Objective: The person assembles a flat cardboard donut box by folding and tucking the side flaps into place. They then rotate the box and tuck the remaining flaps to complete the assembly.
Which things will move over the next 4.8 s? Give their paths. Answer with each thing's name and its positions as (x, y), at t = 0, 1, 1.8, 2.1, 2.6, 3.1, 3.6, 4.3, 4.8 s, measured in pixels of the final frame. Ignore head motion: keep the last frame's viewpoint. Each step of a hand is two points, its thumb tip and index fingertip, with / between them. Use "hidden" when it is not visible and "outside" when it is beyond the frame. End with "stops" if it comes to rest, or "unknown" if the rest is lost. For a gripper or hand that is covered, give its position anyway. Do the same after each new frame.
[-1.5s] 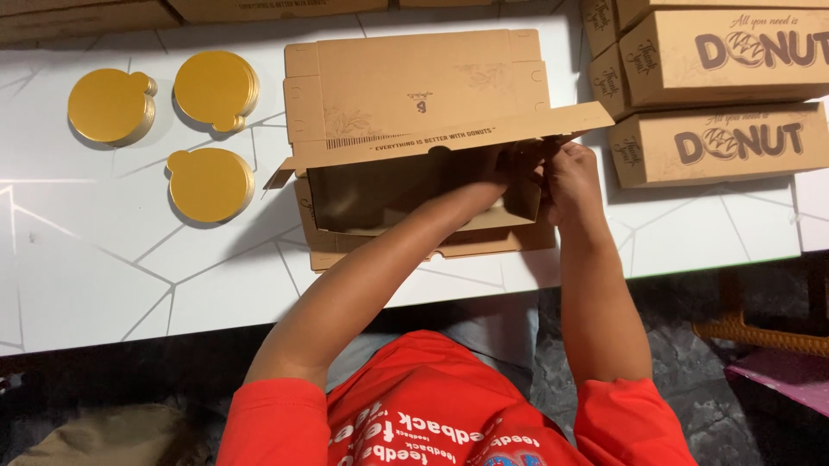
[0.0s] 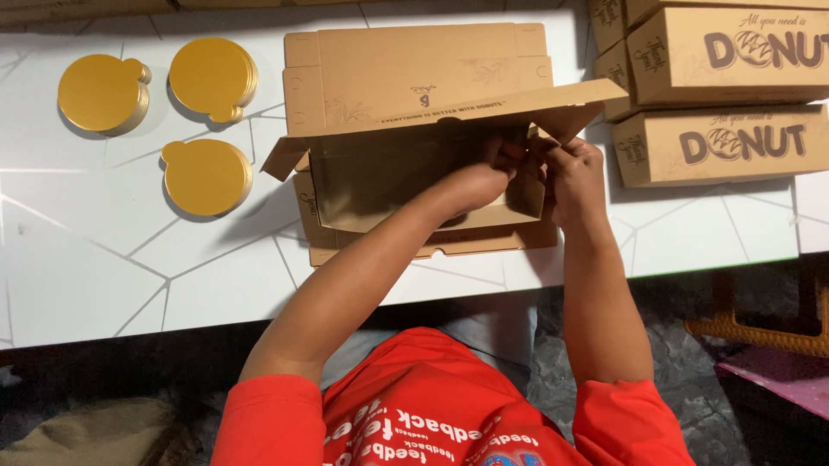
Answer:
left hand: (521, 163)/(506, 161) (525, 174)/(509, 175) (523, 167)/(509, 165) (545, 205)/(524, 200) (547, 207)/(519, 198) (536, 205)/(524, 160) (553, 205)/(544, 164) (547, 195)/(540, 173) (547, 216)/(537, 187)
right hand: (538, 143)/(535, 147) (547, 150)/(538, 166) (541, 158)/(533, 158) (549, 184)/(541, 171) (551, 186)/(542, 187) (555, 171)/(543, 178) (550, 169)/(544, 181) (537, 167)/(534, 182) (538, 168)/(543, 181)

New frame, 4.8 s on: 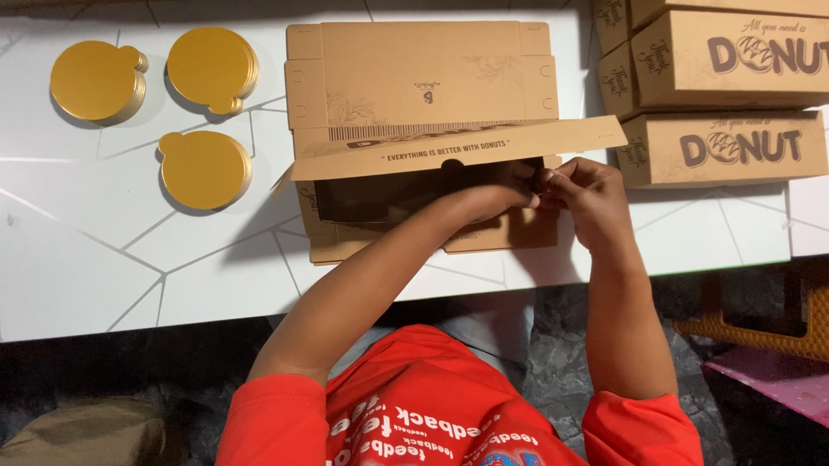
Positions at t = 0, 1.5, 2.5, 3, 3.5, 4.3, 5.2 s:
brown cardboard donut box with open lid: (427, 172) (436, 168) (429, 156) (425, 151) (423, 155) (422, 163) (424, 167)
left hand: (547, 218)/(538, 189) (374, 207)/(341, 202) (319, 172)/(258, 151) (352, 180)/(305, 97) (284, 179)/(291, 95) (277, 173)/(314, 117) (293, 144)/(317, 120)
right hand: (540, 170)/(544, 183) (512, 198)/(540, 173) (533, 145)/(572, 97) (540, 168)/(523, 109) (517, 179)/(569, 88) (566, 159)/(546, 104) (646, 160)/(548, 108)

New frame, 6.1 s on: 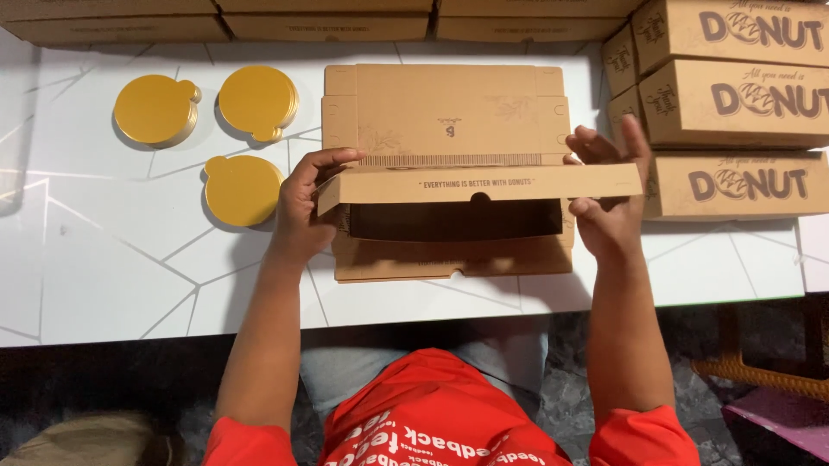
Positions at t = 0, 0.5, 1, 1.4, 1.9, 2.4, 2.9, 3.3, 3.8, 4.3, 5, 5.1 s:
brown cardboard donut box with open lid: (456, 201) (457, 197) (458, 199) (455, 198) (456, 161) (475, 139) (477, 132) stops
left hand: (372, 197)/(352, 156) (340, 192)/(351, 154) (336, 212)/(349, 163) (347, 194)/(351, 159) (364, 211)/(372, 181) (398, 227)/(406, 204) (401, 227)/(408, 218) (407, 232)/(409, 218) (414, 230)/(415, 224) stops
right hand: (571, 206)/(631, 119) (574, 159)/(587, 146) (570, 161)/(582, 145) (560, 184)/(578, 207) (490, 191)/(498, 149) (431, 243)/(436, 247) (435, 228)/(440, 236) (435, 229)/(432, 229) (428, 229)/(421, 219) (443, 234)/(443, 236) (439, 232)/(430, 220) (435, 235)/(427, 220)

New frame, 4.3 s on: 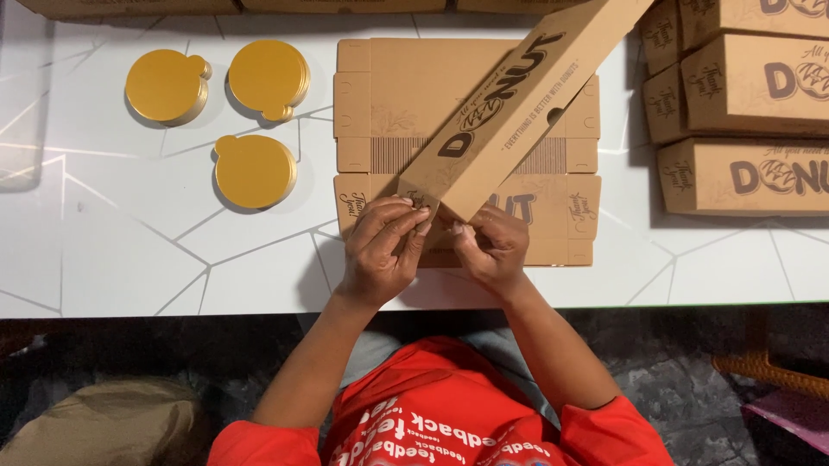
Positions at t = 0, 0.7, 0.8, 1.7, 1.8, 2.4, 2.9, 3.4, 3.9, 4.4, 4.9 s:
brown cardboard donut box with open lid: (503, 116) (499, 116) (500, 116) (500, 118) (497, 116) (486, 117) (485, 118) (500, 126) (497, 124) (499, 125) (505, 133)
left hand: (429, 221)/(428, 214) (431, 226)/(429, 217) (427, 224)/(426, 216) (425, 216)/(425, 219) (426, 217)/(425, 221) (426, 219)/(428, 223) (424, 221)/(427, 227) (418, 218)/(423, 226) (415, 219)/(420, 227) (411, 216)/(419, 226) (418, 226)/(418, 225)
right hand: (456, 224)/(456, 226) (452, 221)/(443, 209) (448, 224)/(440, 209) (465, 216)/(452, 237) (458, 219)/(458, 238) (453, 212)/(464, 228) (453, 215)/(463, 229) (455, 219)/(456, 229) (441, 215)/(446, 231) (449, 213)/(447, 224) (433, 213)/(438, 231)

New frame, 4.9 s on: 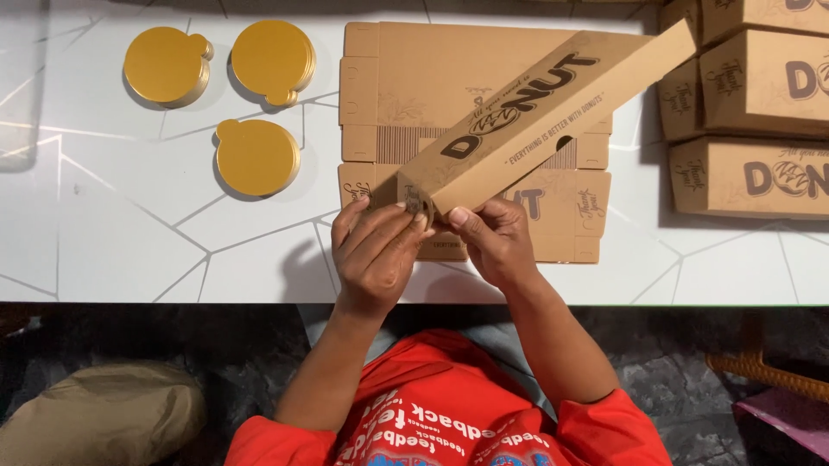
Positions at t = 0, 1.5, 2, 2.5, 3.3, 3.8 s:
brown cardboard donut box with open lid: (521, 126) (478, 156) (460, 169) (465, 175) (462, 186) (447, 171)
left hand: (427, 219)/(427, 218) (361, 181)/(364, 184) (314, 146)/(307, 145) (320, 140)/(316, 143) (590, 242)/(552, 226) (590, 200)/(563, 217)
right hand: (443, 207)/(447, 225) (555, 168)/(565, 169) (623, 167)/(624, 132) (607, 172)/(612, 166) (607, 180)/(616, 184) (599, 190)/(597, 179)

